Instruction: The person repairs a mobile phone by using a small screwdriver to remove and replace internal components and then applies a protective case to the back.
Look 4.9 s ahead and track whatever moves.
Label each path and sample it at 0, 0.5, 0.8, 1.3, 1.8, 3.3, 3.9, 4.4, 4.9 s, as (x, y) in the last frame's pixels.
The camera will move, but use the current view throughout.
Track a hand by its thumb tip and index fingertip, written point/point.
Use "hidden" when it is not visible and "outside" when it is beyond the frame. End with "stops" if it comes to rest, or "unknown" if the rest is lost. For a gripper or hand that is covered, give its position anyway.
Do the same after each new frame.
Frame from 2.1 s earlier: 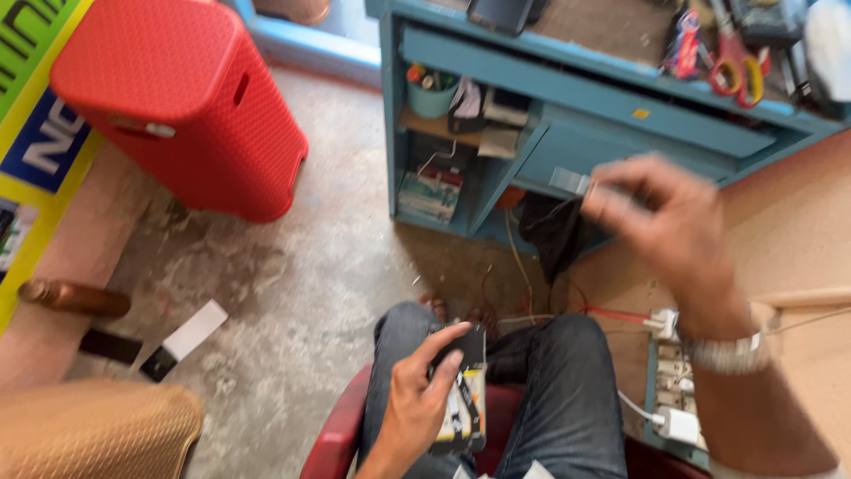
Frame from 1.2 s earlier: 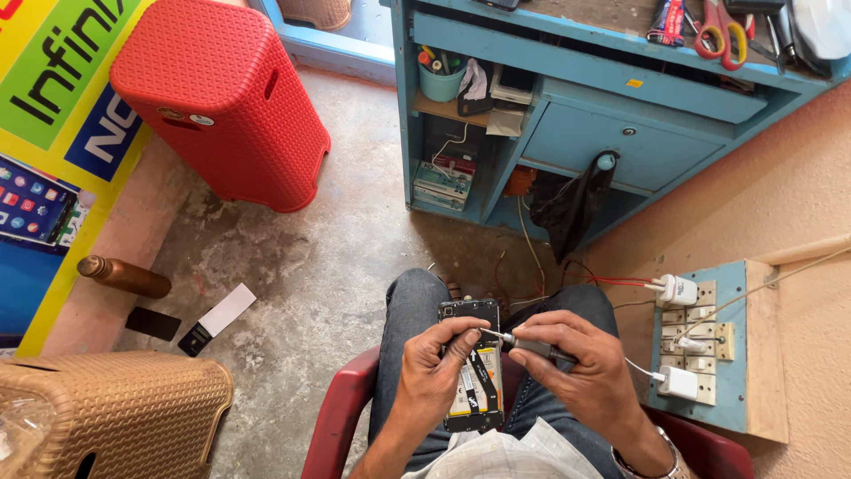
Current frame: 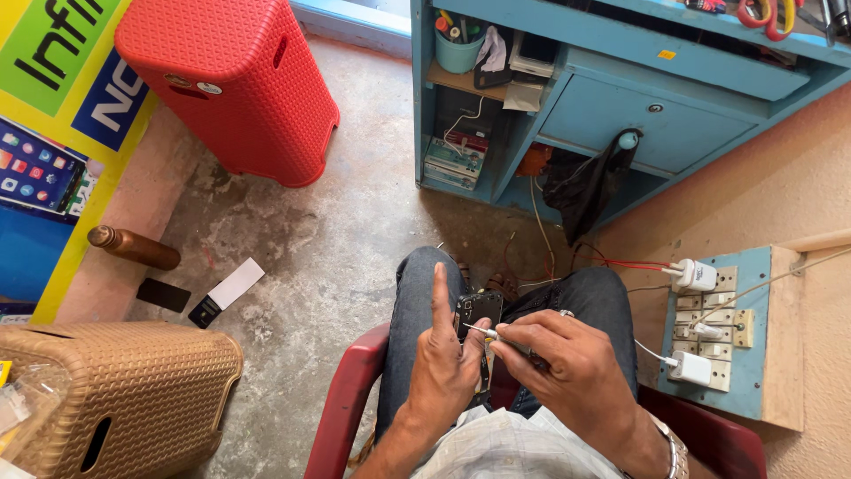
opened black smartphone: (479, 349) (477, 327) (474, 317) (470, 312) (468, 304) (462, 302) (474, 353) (476, 356) (468, 347)
small silver screwdriver: (511, 343) (503, 343) (510, 346) (498, 344) (503, 340) (495, 333) (526, 292) (522, 297) (566, 273)
left hand: (482, 325)/(433, 267) (482, 328)/(431, 270) (477, 328)/(432, 270) (475, 324)/(435, 273) (473, 317)/(434, 266) (464, 312)/(427, 262) (483, 315)/(469, 294) (481, 316)/(480, 311) (466, 307)/(468, 302)
right hand: (497, 350)/(503, 332) (492, 358)/(496, 337) (490, 357)/(499, 331) (488, 341)/(494, 329) (481, 353)/(487, 321) (470, 339)/(476, 315) (509, 302)/(510, 281) (501, 310)/(500, 287) (562, 272)/(549, 244)

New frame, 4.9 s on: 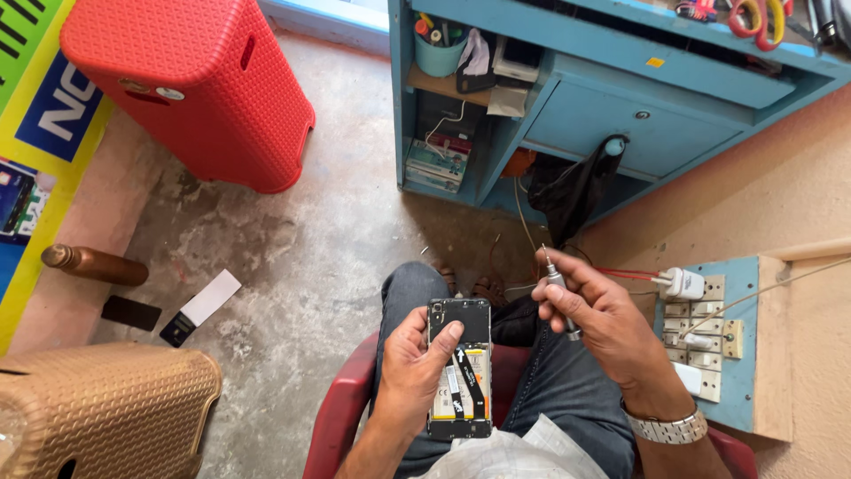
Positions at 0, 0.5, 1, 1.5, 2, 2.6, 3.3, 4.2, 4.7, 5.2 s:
opened black smartphone: (460, 369) (451, 344) (447, 332) (456, 319) (462, 340) (462, 344) (461, 347) (451, 314) (450, 302) (453, 299)
small silver screwdriver: (558, 287) (697, 12) outside (562, 214) (520, 316) (524, 320) (500, 346) (486, 339) (486, 331) (482, 324)
left hand: (457, 327)/(458, 320) (444, 318)/(443, 305) (441, 301)/(435, 284) (453, 286)/(462, 271) (462, 301)/(473, 293) (464, 308)/(475, 302) (466, 313)/(404, 259) (456, 310)/(403, 266) (454, 304)/(401, 258) (457, 301)/(407, 257)
right hand: (554, 288)/(540, 257) (674, 3)/outside outside (553, 221)/(555, 198) (499, 328)/(497, 299) (504, 329)/(501, 300) (485, 356)/(489, 335) (470, 350)/(475, 325) (467, 342)/(471, 299) (474, 315)/(472, 297)

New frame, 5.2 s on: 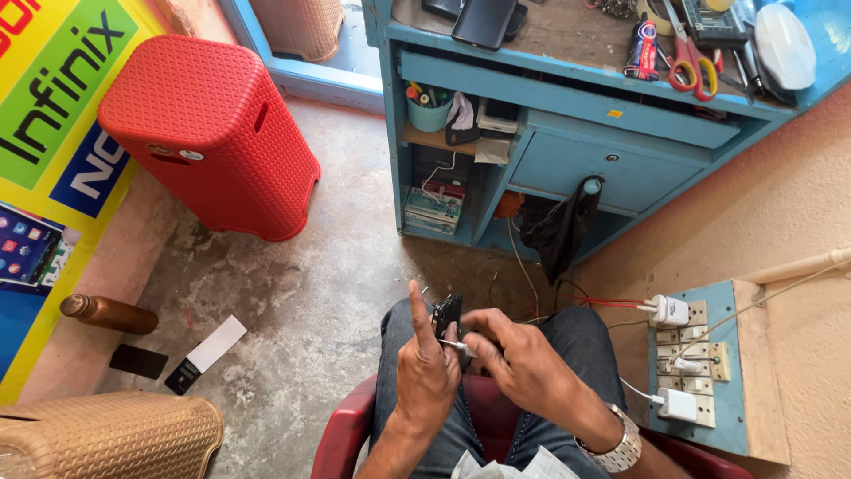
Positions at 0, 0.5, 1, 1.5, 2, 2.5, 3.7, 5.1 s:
opened black smartphone: (448, 327) (450, 328) (455, 348) (455, 364) (445, 360) (454, 354) (459, 355) (461, 364)
small silver screwdriver: (475, 350) (475, 348) (490, 336) (633, 134) (625, 52) (544, 212) (521, 333) (510, 334)
left hand: (452, 329)/(404, 288) (456, 327)/(408, 286) (458, 329)/(425, 286) (457, 331)/(458, 326) (446, 327)/(434, 306) (456, 324)/(460, 312) (465, 327)/(472, 317) (465, 338)/(472, 324)
right hand: (467, 342)/(466, 324) (469, 337)/(469, 321) (478, 342)/(485, 328) (636, 142)/(640, 133) (606, 49)/(620, 39) (543, 218)/(542, 208) (501, 339)/(502, 317) (487, 337)/(492, 315)

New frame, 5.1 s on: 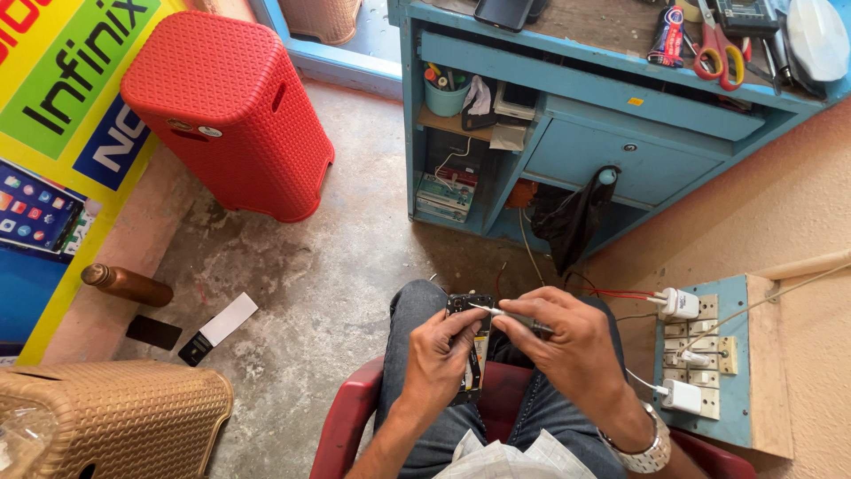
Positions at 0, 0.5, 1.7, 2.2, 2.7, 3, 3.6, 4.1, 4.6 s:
opened black smartphone: (472, 349) (471, 338) (463, 312) stops
small silver screwdriver: (524, 321) (510, 322) (505, 321) (495, 315) (504, 318) (498, 318) (503, 316) (498, 314) (497, 312)
left hand: (478, 324)/(484, 310) (480, 328)/(483, 314) (467, 327)/(473, 305) (465, 326)/(471, 303) (465, 324)/(471, 303) (465, 325)/(471, 302) (465, 328)/(472, 303) (467, 324)/(473, 300) (465, 326)/(473, 297)
right hand: (501, 323)/(506, 301) (488, 323)/(493, 303) (488, 320)/(492, 304) (487, 321)/(489, 301) (487, 315)/(486, 309) (490, 310)/(487, 310) (490, 313)/(484, 313) stops

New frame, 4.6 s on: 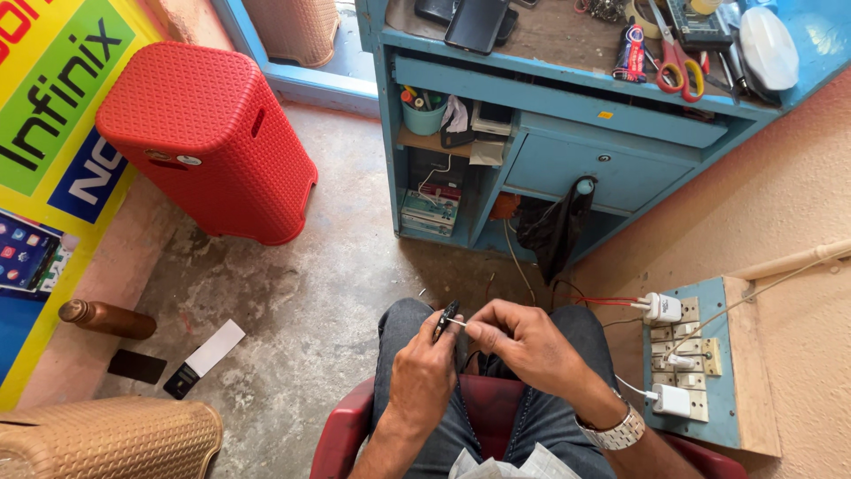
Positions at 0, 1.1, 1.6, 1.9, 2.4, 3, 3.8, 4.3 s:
opened black smartphone: (444, 322) (433, 361) (439, 359) (437, 359) (439, 355) (467, 368) (455, 374) (457, 373)
small silver screwdriver: (479, 327) (618, 47) (621, 42) (615, 45) (595, 79) (520, 341) (514, 348) (538, 342)
left hand: (448, 342)/(455, 313) (431, 332)/(438, 319) (439, 329)/(447, 317) (435, 330)/(443, 317) (440, 326)/(446, 313) (471, 339)/(475, 322) (457, 341)/(464, 334) (466, 347)/(470, 331)
right hand: (471, 327)/(470, 333) (596, 45)/(610, 35) (603, 42)/(613, 29) (597, 44)/(607, 32) (583, 88)/(593, 72) (504, 350)/(504, 327) (498, 355)/(494, 338) (519, 344)/(521, 323)

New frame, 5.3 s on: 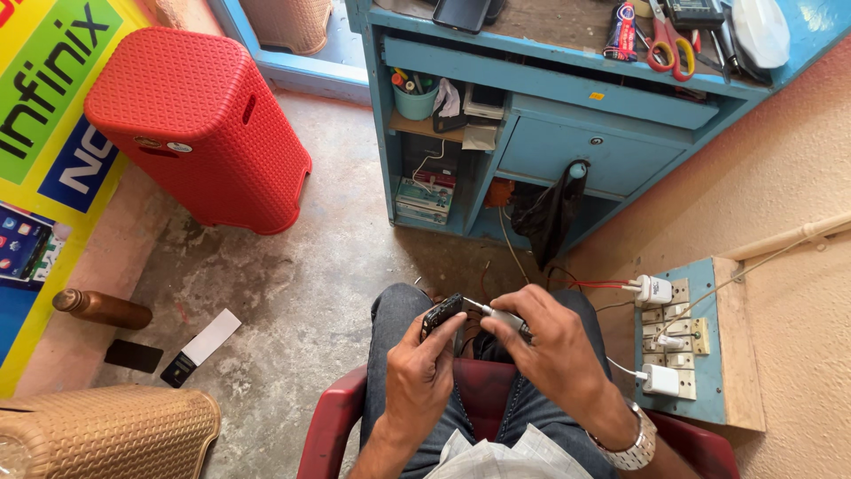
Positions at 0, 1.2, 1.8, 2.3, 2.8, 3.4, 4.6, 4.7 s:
opened black smartphone: (443, 322) (431, 317) (433, 318) (434, 316) (434, 316) (433, 317) (414, 351) (414, 351)
small silver screwdriver: (505, 318) (483, 307) (483, 311) (494, 311) (484, 307) (487, 309) (571, 24) (567, 24)
left hand: (450, 337)/(460, 311) (437, 340)/(448, 308) (436, 340)/(451, 312) (438, 339)/(452, 310) (438, 337)/(453, 309) (436, 339)/(453, 310) (411, 326)/(411, 310) (411, 326)/(411, 312)
right hand: (486, 323)/(496, 306) (475, 311)/(475, 296) (474, 306)/(473, 301) (479, 306)/(474, 300) (478, 307)/(476, 301) (479, 304)/(475, 302) (568, 38)/(567, 19) (562, 37)/(562, 16)

